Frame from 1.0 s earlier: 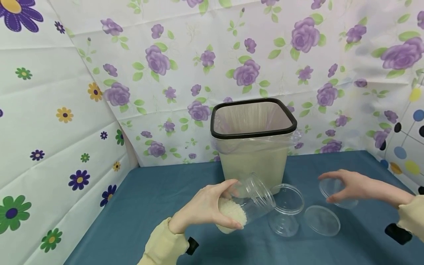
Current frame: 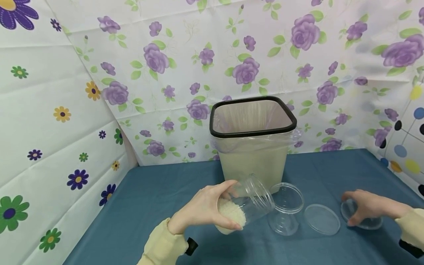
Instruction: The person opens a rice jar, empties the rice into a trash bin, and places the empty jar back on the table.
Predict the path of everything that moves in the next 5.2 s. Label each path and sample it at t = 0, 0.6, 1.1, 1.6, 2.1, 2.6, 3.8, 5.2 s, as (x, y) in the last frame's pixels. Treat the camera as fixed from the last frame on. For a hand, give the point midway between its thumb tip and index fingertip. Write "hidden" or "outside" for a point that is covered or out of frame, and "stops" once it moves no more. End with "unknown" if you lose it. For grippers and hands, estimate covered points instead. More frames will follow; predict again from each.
clear plastic rice jar: (244, 205) (244, 205) (244, 205) (243, 205) (242, 203) (241, 200) (232, 188) (188, 134)
left hand: (238, 202) (238, 202) (237, 202) (236, 202) (235, 201) (232, 198) (225, 188) (187, 135)

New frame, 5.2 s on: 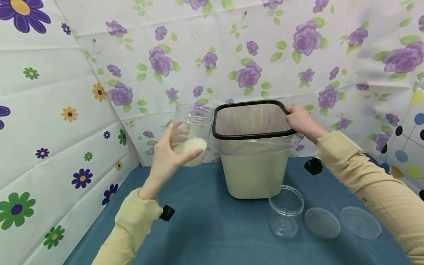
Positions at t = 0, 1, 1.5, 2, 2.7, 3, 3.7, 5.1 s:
clear plastic rice jar: (191, 135) (201, 110) (203, 108) (203, 109) (205, 110) (206, 110) (208, 110) (213, 110)
left hand: (190, 136) (197, 112) (199, 111) (200, 110) (202, 110) (203, 111) (205, 110) (209, 110)

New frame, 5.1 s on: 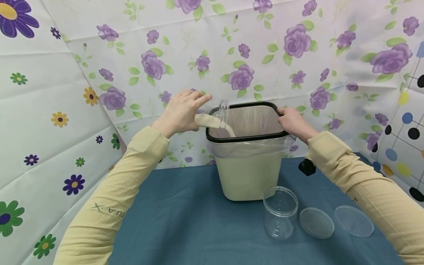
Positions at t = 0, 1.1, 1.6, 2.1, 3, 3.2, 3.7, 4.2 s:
clear plastic rice jar: (206, 112) (208, 111) (209, 110) (211, 110) (216, 111) (218, 113) (222, 118) (223, 118)
left hand: (202, 113) (203, 111) (205, 110) (206, 110) (211, 107) (213, 107) (222, 110) (227, 108)

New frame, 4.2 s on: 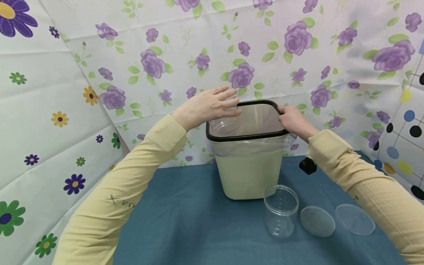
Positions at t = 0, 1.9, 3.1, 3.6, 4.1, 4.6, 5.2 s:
clear plastic rice jar: (223, 117) (227, 104) (223, 93) (222, 94) (221, 111) (219, 139) (228, 172)
left hand: (227, 107) (219, 106) (212, 98) (209, 100) (206, 119) (208, 141) (217, 171)

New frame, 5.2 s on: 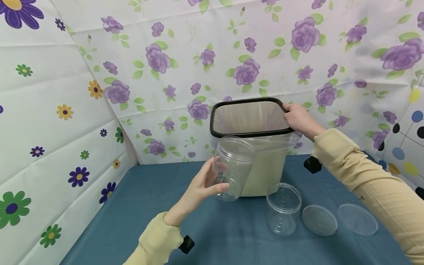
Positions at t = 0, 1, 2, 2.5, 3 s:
clear plastic rice jar: (232, 169) (243, 202) (247, 207) (244, 209) hidden
left hand: (221, 168) (235, 198) (239, 208) (237, 211) unknown

